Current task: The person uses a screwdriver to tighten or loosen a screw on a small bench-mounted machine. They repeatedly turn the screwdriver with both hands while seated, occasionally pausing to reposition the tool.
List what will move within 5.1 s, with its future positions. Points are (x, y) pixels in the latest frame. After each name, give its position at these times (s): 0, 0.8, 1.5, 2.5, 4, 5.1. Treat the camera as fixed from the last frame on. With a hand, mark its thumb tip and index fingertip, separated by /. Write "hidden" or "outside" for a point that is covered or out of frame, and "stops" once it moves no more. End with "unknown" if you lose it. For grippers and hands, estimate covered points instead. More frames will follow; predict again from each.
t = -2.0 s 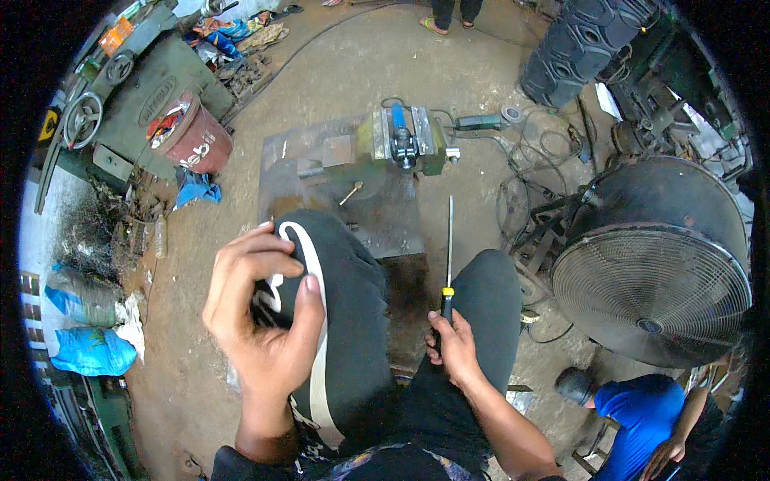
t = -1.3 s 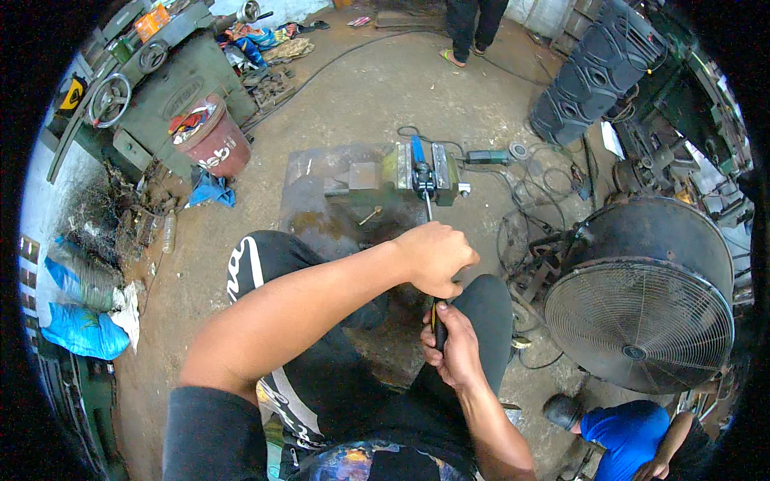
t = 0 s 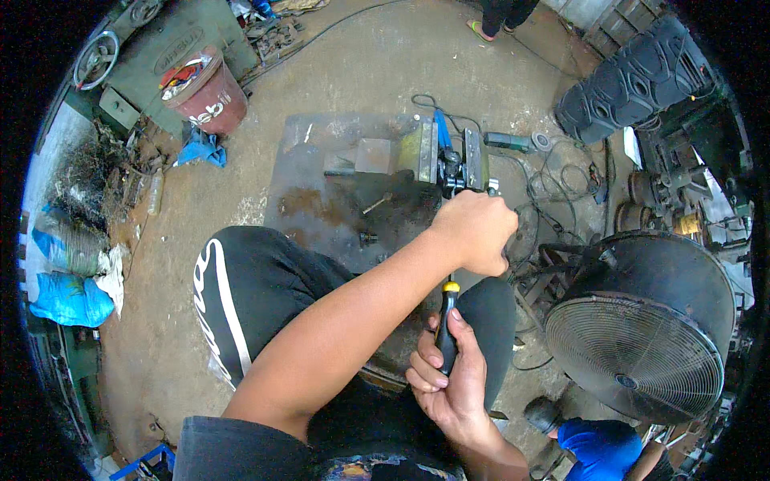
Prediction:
long screwdriver with black and yellow handle: (451, 279) (459, 287) (461, 284) (463, 293) stops
left hand: (497, 264)/(492, 245) (507, 251)/(507, 243) (496, 247)/(496, 238) (501, 257)/(498, 238) (515, 267)/(502, 247) (514, 259)/(504, 242)
right hand: (464, 316)/(437, 325) (473, 324)/(446, 340) (469, 315)/(443, 333) (465, 310)/(445, 333) stops

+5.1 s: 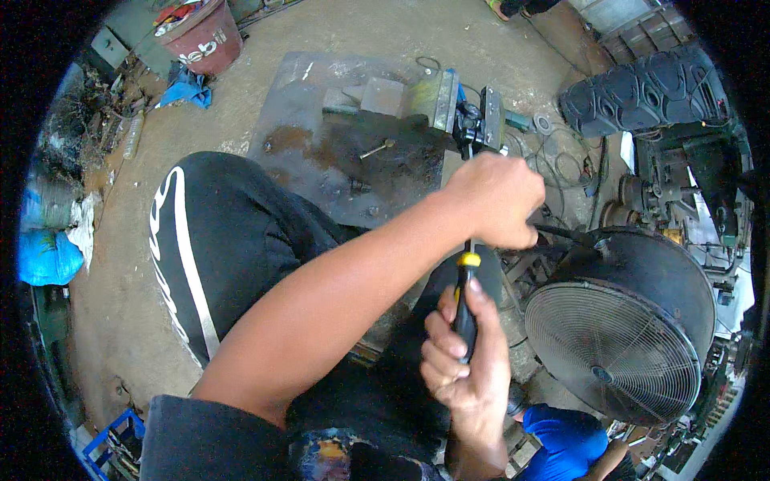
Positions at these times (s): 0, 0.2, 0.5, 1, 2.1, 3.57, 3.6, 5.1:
long screwdriver with black and yellow handle: (469, 253) (468, 258) (471, 259) (465, 260) (443, 259) (448, 246) (448, 245) (444, 280)
left hand: (520, 229)/(510, 210) (520, 228)/(512, 210) (524, 238)/(511, 217) (519, 240)/(506, 217) (461, 285)/(439, 260) (464, 268)/(447, 250) (465, 268)/(447, 249) (453, 301)/(441, 284)
right hand: (473, 275)/(450, 304) (466, 282)/(443, 308) (474, 276)/(450, 308) (459, 279)/(440, 308) (437, 296)/(419, 309) (447, 285)/(432, 303) (446, 285)/(431, 303) (436, 326)/(422, 339)

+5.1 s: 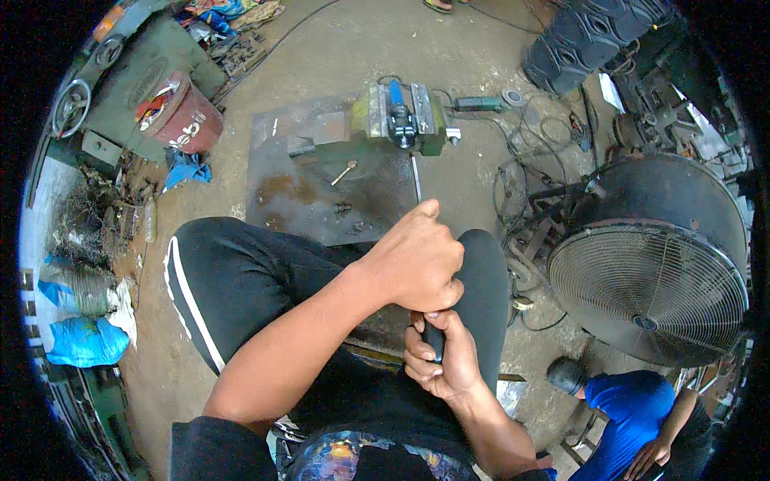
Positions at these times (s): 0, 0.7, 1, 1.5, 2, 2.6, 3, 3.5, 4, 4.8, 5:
long screwdriver with black and yellow handle: (427, 267) (420, 243) (416, 241) (419, 243) (422, 245) (424, 258) (422, 251) (422, 243) (420, 233) (428, 298) (428, 302)
left hand: (442, 285)/(428, 273) (438, 253)/(424, 239) (438, 256)/(420, 241) (440, 252)/(421, 239) (450, 247)/(430, 240) (441, 271)/(426, 260) (440, 262)/(423, 250) (443, 253)/(423, 244) (442, 248)/(422, 238) (454, 282)/(432, 272) (456, 287)/(427, 278)
right hand: (431, 312)/(420, 327) (424, 273)/(412, 289) (416, 264)/(402, 284) (417, 270)/(405, 290) (419, 262)/(405, 283) (424, 299)/(414, 315) (422, 290)/(412, 306) (419, 271)/(409, 292) (416, 265)/(408, 284) (437, 311)/(423, 312) (426, 318)/(435, 307)

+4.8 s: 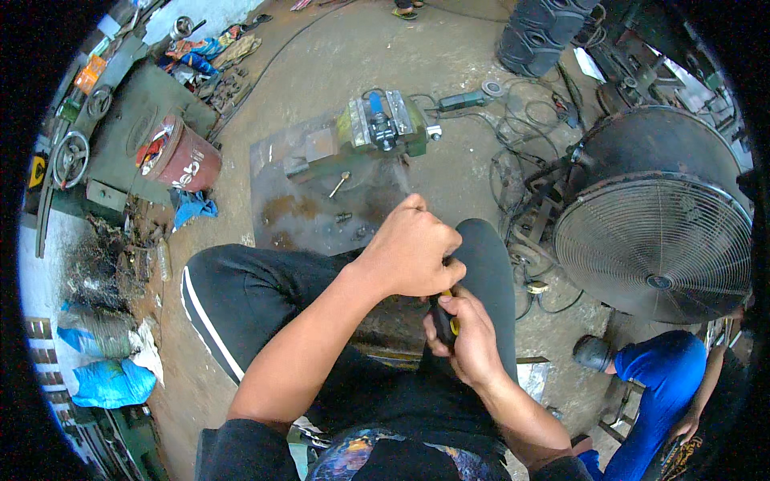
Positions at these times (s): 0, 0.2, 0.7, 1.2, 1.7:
long screwdriver with black and yellow handle: (432, 286) (435, 292) (422, 255) (404, 233) (410, 232)
left hand: (454, 267)/(433, 261) (459, 273)/(430, 269) (444, 262)/(426, 259) (423, 239)/(407, 233) (435, 243)/(407, 238)
right hand: (442, 298)/(430, 301) (435, 307)/(442, 296) (443, 284)/(430, 275) (415, 257)/(407, 260) (414, 253)/(407, 259)

